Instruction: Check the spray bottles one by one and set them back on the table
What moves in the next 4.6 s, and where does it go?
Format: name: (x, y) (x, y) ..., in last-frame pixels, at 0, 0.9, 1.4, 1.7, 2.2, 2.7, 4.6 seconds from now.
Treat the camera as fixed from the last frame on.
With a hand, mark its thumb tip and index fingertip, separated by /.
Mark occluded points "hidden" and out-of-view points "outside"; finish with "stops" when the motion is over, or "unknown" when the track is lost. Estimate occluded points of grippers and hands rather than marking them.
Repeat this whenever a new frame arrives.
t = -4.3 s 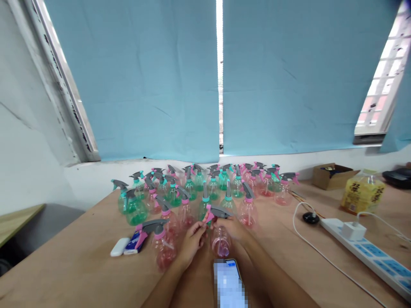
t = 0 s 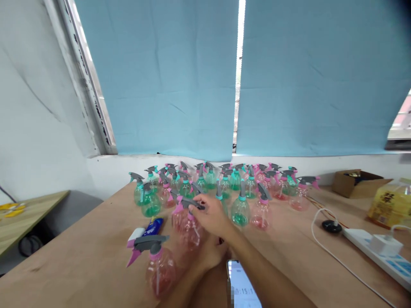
pink spray bottle with grey head: (189, 226) (233, 227) (234, 231) (234, 231) (234, 229) (233, 231) (182, 226)
left hand: (231, 238)/(232, 239) (219, 222)/(217, 232) (223, 225)/(220, 233) stops
right hand: (192, 207)/(191, 206) (226, 211)/(220, 204) (231, 218)/(224, 216) (231, 218)/(225, 216) (230, 216)/(224, 214) (229, 216)/(224, 216) (182, 210)/(182, 205)

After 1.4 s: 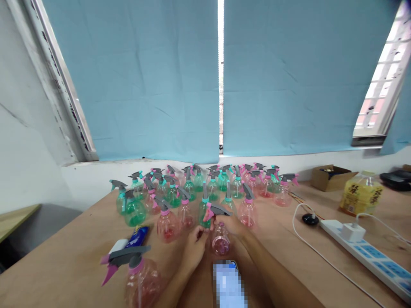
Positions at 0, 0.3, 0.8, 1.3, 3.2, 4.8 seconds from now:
pink spray bottle with grey head: (220, 235) (220, 235) (220, 233) (219, 235) (164, 236) (162, 245)
pink spray bottle with grey head: (167, 222) (167, 222) (167, 222) (167, 222) hidden (183, 205)
right hand: (217, 222)/(209, 221) (217, 222)/(210, 221) (216, 220)/(209, 219) (215, 221)/(209, 221) (164, 219)/(165, 213) (189, 191)/(187, 181)

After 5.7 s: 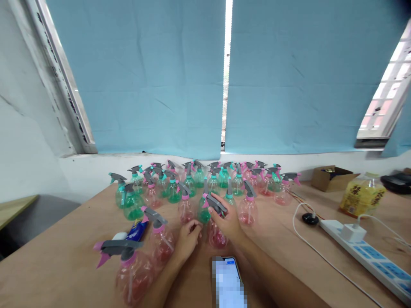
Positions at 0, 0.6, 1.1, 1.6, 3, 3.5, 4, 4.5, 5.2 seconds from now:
pink spray bottle with grey head: (217, 227) (218, 231) (217, 231) (218, 232) (217, 229) (178, 205) (165, 218) stops
pink spray bottle with grey head: (186, 206) (186, 206) (186, 206) (186, 206) (186, 206) (186, 206) (186, 206) (176, 205) (181, 191)
left hand: (201, 225)/(202, 231) (205, 228)/(205, 234) (204, 230)/(205, 236) (204, 231)/(205, 236) (204, 231)/(205, 237) (205, 231)/(207, 237) (206, 236)/(208, 235) unknown
right hand: (211, 209)/(211, 196) (213, 217)/(207, 217) (212, 216)/(206, 218) (214, 219)/(207, 220) (214, 206)/(213, 207) (179, 185)/(180, 191) (160, 201)/(166, 205) (169, 195)/(170, 191) (191, 175)/(192, 172)

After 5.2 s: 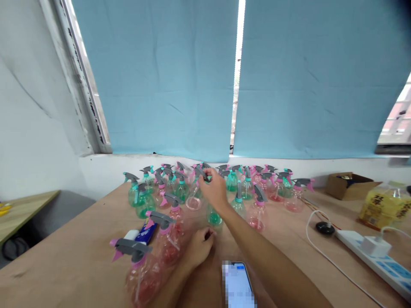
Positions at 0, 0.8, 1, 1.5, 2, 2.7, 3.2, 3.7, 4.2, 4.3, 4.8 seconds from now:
pink spray bottle with grey head: (195, 192) (229, 230) (229, 232) (229, 234) (229, 234) (228, 235) (229, 235) (225, 231) (202, 192) (194, 194) (193, 210)
left hand: (215, 233)/(216, 240) (211, 226)/(210, 233) (211, 227)/(211, 234) (211, 229)/(212, 232) stops
right hand: (202, 177)/(202, 174) (217, 210)/(217, 208) (216, 214)/(212, 214) (221, 220)/(217, 221) (223, 221)/(218, 221) (223, 221)/(215, 218) (224, 220)/(216, 216) (221, 210)/(220, 206) (207, 174)/(208, 171) (197, 178)/(199, 173) (192, 191)/(191, 187)

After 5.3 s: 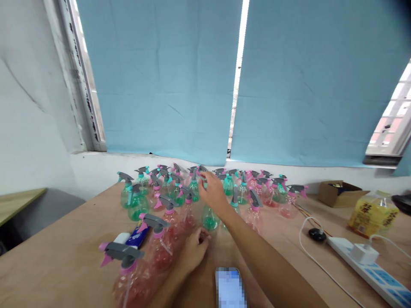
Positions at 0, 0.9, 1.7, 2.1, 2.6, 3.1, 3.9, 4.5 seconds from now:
green spray bottle with grey head: (209, 214) (214, 227) (222, 236) (222, 235) (222, 236) (221, 236) (210, 215) (208, 212)
left hand: (208, 238)/(209, 238) (203, 238)/(200, 248) (205, 240)/(207, 250) stops
right hand: (201, 183)/(198, 175) (207, 211)/(202, 205) (216, 221)/(209, 219) (217, 220)/(209, 216) (217, 221)/(210, 217) (217, 221)/(210, 218) (208, 202)/(212, 191) (203, 198)/(213, 186)

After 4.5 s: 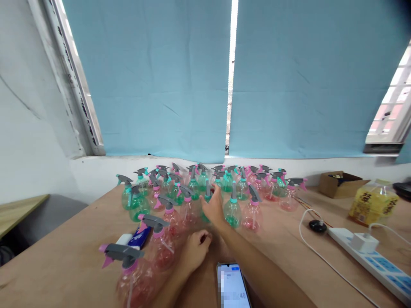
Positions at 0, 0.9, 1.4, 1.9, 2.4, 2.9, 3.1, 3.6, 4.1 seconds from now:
green spray bottle with grey head: (232, 210) (231, 210) (230, 224) (225, 231) (224, 235) stops
right hand: (203, 196)/(211, 184) (226, 193)/(231, 179) (226, 207)/(220, 199) (220, 218)/(209, 212) (220, 222)/(210, 219) (219, 222)/(210, 218) (219, 222)/(209, 217) (219, 222)/(209, 217) (218, 218)/(212, 215)

